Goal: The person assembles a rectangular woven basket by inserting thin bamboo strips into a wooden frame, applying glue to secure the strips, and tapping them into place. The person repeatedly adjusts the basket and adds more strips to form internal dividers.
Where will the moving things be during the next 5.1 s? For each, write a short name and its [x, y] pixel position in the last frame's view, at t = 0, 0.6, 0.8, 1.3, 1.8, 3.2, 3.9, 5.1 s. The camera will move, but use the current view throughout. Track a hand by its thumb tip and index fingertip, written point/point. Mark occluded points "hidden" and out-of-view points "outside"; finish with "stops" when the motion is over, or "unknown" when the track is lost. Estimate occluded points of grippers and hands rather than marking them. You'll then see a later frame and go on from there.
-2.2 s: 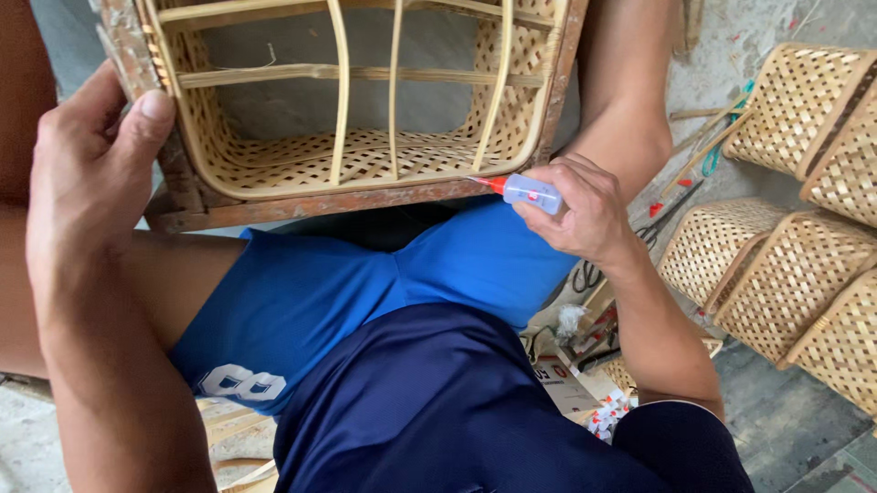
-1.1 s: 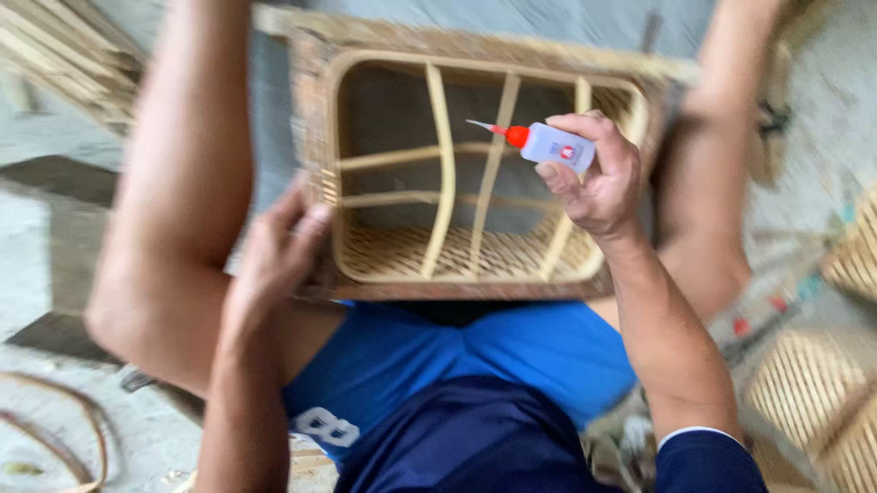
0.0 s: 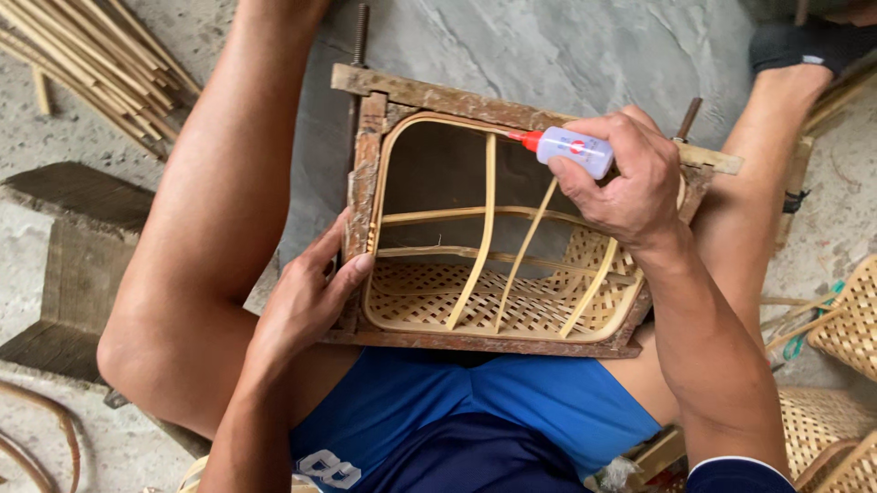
woven basket in wooden frame: [507, 226] [502, 238] [494, 247] [477, 252] [467, 251] [481, 232] [549, 182] [503, 186]
glue bottle with red nozzle: [569, 149] [617, 175] [660, 190] [712, 209] [746, 226] [725, 305] stops
left hand: [369, 258]/[351, 207] [364, 266]/[351, 214] [358, 267]/[349, 221] [346, 272]/[335, 237] [339, 274]/[332, 249] [338, 116]/[360, 125] [590, 272]/[566, 220] [396, 209]/[371, 147]
right hand: [549, 155]/[574, 134] [604, 180]/[630, 160] [637, 192]/[666, 173] [686, 209]/[718, 191] [728, 227]/[754, 214] [672, 304]/[661, 294] [580, 132]/[553, 117] [559, 211]/[611, 173]

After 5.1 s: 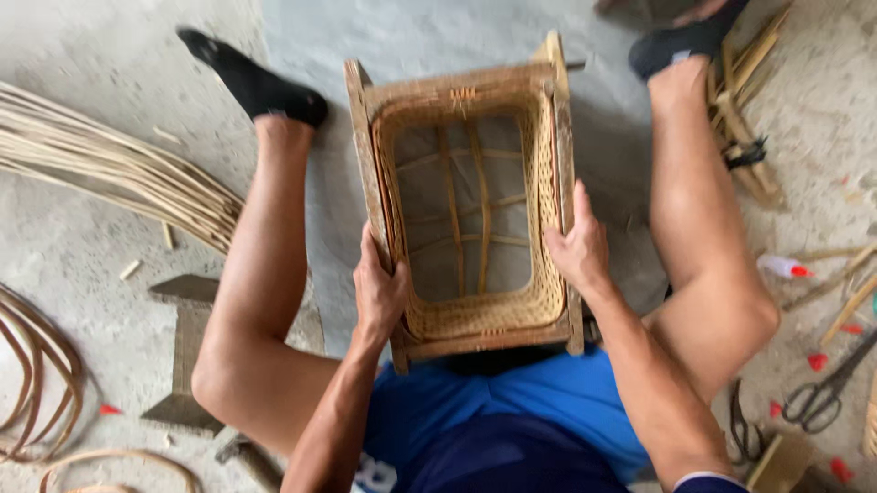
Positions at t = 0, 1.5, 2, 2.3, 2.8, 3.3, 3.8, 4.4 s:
woven basket in wooden frame: [469, 212] [467, 277] stops
long knife with wooden handle: hidden [639, 357] [681, 411] [692, 408] [694, 442] [601, 421] [551, 410] [546, 416]
left hand: [398, 258]/[365, 215] [349, 326]/[348, 305] [586, 368]/[599, 365] [578, 364]/[594, 377] [581, 376]/[595, 385] [500, 383]/[516, 391] [461, 372]/[479, 378] [473, 395]/[465, 378]
right hand: [550, 226]/[584, 180] [660, 340]/[687, 329] [669, 432]/[652, 382] [670, 430]/[642, 374] [651, 439]/[638, 392] [580, 437]/[558, 389] [526, 422]/[510, 377] [527, 423]/[507, 383]

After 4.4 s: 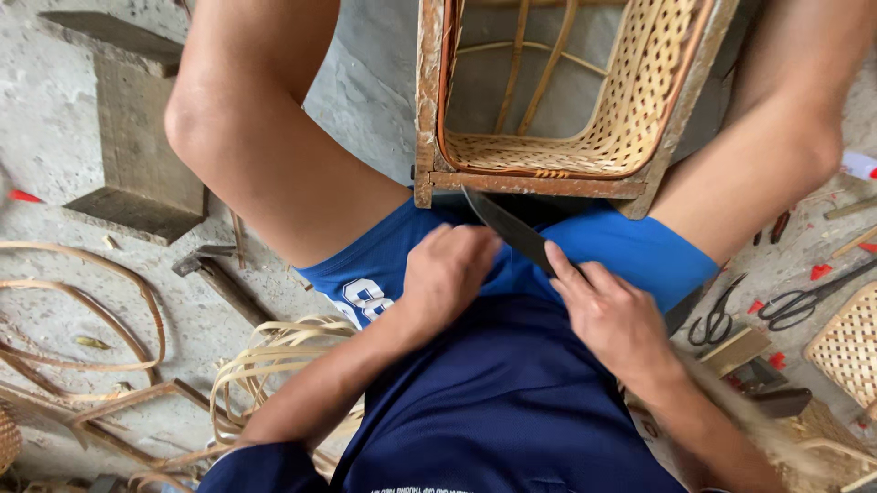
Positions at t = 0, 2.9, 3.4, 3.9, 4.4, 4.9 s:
woven basket in wooden frame: [555, 89] outside outside outside [548, 1] [554, 4]
long knife with wooden handle: [582, 281] hidden hidden hidden outside outside
right hand: [555, 285]/[547, 239] [633, 89]/[725, 12] [629, 92]/[724, 14] [633, 73]/outside stops

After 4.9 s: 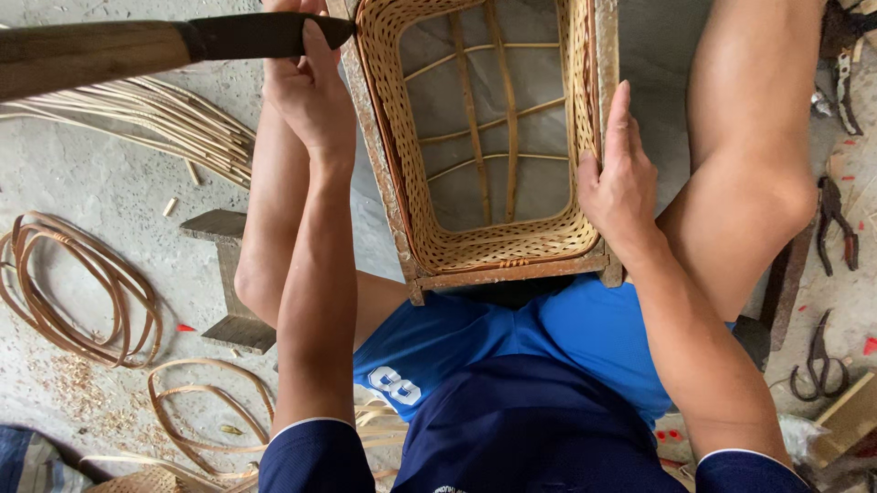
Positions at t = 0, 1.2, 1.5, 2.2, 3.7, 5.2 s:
woven basket in wooden frame: [486, 130] [479, 134] [470, 126] [493, 152] [506, 156] [489, 156]
long knife with wooden handle: [192, 41] outside [806, 172] hidden hidden hidden
left hand: [308, 31]/[302, 4] [517, 29]/[529, 12] [554, 119]/[557, 102] [604, 123]/[600, 95] [622, 134]/[624, 95] [395, 147]/[388, 146]
right hand: [589, 153]/[633, 83] [608, 142]/[661, 81] [714, 240]/[746, 193] outside [637, 75]/[677, 36] [429, 204]/[404, 149]

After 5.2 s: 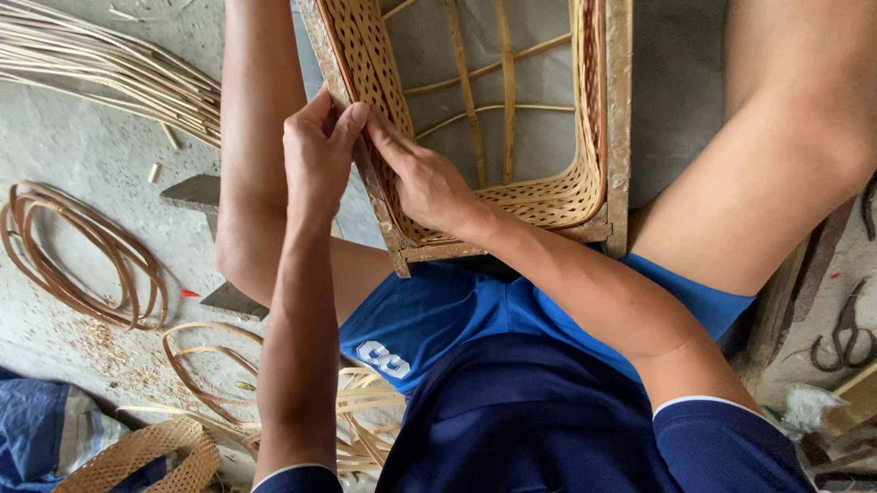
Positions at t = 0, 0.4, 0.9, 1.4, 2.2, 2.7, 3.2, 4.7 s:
woven basket in wooden frame: [473, 110] [482, 123] [492, 149] [463, 155] [457, 89] [454, 72] [459, 101] [459, 101]
rectangular bamboo hoop: hidden hidden hidden [382, 90] outside hidden hidden outside
left hand: [361, 103]/[356, 101] [352, 68]/[331, 55] [359, 87]/[327, 57] [355, 92]/[333, 56] [504, 288]/[502, 236] [507, 246]/[514, 222] [238, 162]/[224, 142] [492, 138]/[511, 133]
right hand: [408, 167]/[372, 104] [413, 149]/[387, 98] [409, 121]/[400, 89] [395, 119]/[396, 101] outside outside [786, 79]/[824, 47] [569, 211]/[575, 170]

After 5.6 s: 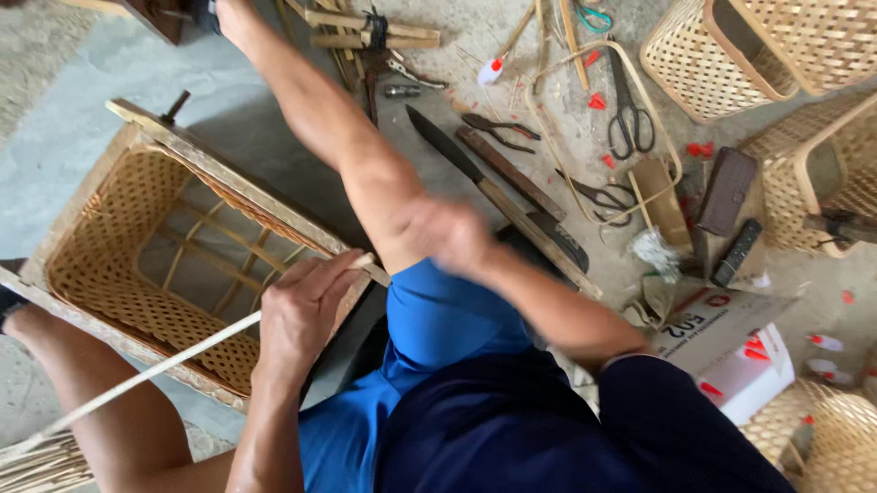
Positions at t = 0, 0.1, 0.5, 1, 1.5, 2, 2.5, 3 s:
long thin bamboo strip: [171, 362] [171, 357] [258, 375] [267, 386] [279, 478] [337, 399] [346, 384] [327, 398]
metal pruning shears: [408, 70] [408, 70] [414, 81] [460, 105] [510, 297] [506, 306] [509, 309] [527, 251]
left hand: [355, 269]/[352, 249] [362, 266]/[358, 249] [352, 240]/[344, 226] [371, 216]/[370, 209] [483, 278]/[485, 274] [485, 293]/[490, 284] [490, 294]/[494, 290] [484, 277]/[488, 265]
right hand: [414, 205]/[398, 208] [438, 134]/[431, 138] [371, 90]/[399, 54] [463, 119]/[451, 104] [520, 320]/[500, 277] [510, 330]/[500, 279] [499, 321]/[500, 291] [521, 261]/[529, 253]

